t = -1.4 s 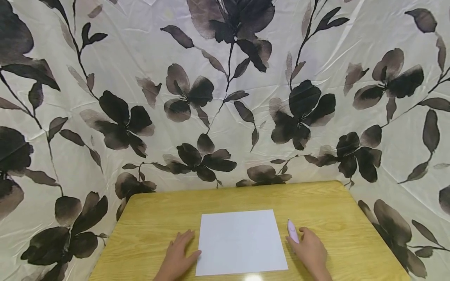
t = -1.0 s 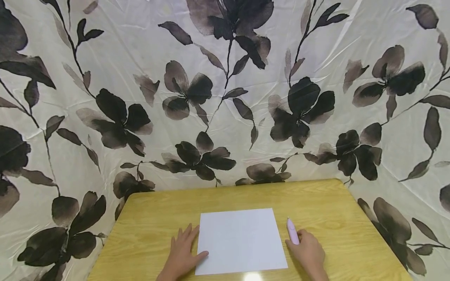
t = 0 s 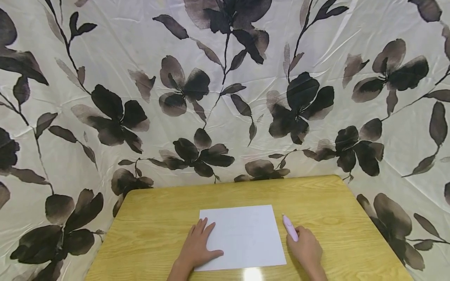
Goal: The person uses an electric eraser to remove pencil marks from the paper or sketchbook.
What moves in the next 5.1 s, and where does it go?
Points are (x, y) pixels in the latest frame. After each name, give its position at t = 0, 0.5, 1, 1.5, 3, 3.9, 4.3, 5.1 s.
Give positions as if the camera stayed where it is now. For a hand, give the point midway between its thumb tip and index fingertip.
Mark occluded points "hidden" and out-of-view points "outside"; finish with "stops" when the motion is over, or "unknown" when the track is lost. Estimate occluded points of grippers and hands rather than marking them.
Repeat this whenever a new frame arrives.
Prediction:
lilac electric eraser: (290, 229) (289, 228) (292, 227) (275, 229) (247, 224) (253, 220) (247, 218) (236, 220)
right hand: (285, 232) (282, 227) (285, 220) (268, 224) (235, 220) (247, 219) (238, 218) (226, 220)

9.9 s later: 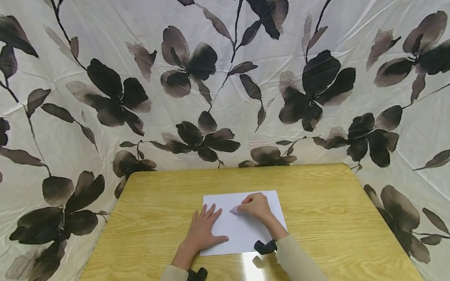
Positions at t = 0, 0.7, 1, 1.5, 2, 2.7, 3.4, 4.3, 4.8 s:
lilac electric eraser: (240, 208) (272, 208) (273, 208) (274, 209) (272, 210) stops
right hand: (234, 206) (263, 207) (265, 207) (265, 208) (265, 208) stops

